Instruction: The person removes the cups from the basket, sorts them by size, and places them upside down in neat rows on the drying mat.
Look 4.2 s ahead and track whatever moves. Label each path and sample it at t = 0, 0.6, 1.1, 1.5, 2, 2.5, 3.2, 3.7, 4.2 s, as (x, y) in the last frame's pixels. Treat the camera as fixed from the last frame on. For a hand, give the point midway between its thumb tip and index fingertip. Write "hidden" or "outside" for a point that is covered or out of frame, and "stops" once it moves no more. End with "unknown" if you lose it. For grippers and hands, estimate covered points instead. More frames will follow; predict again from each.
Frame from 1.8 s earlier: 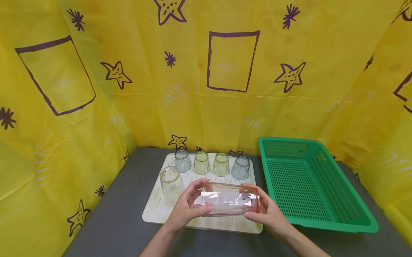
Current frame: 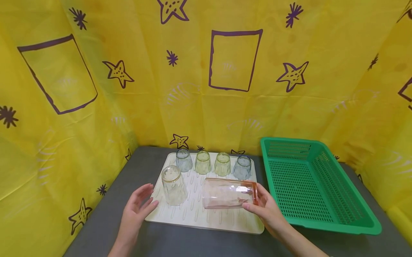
tall pink glass tumbler: (229, 194) (224, 189) (221, 187) (218, 187) (216, 187) (212, 186) (210, 186) stops
left hand: (149, 195) (145, 202) (148, 203) stops
right hand: (241, 193) (235, 186) (228, 183) (222, 182) (217, 180) (211, 178) (207, 178) (203, 179) (203, 180)

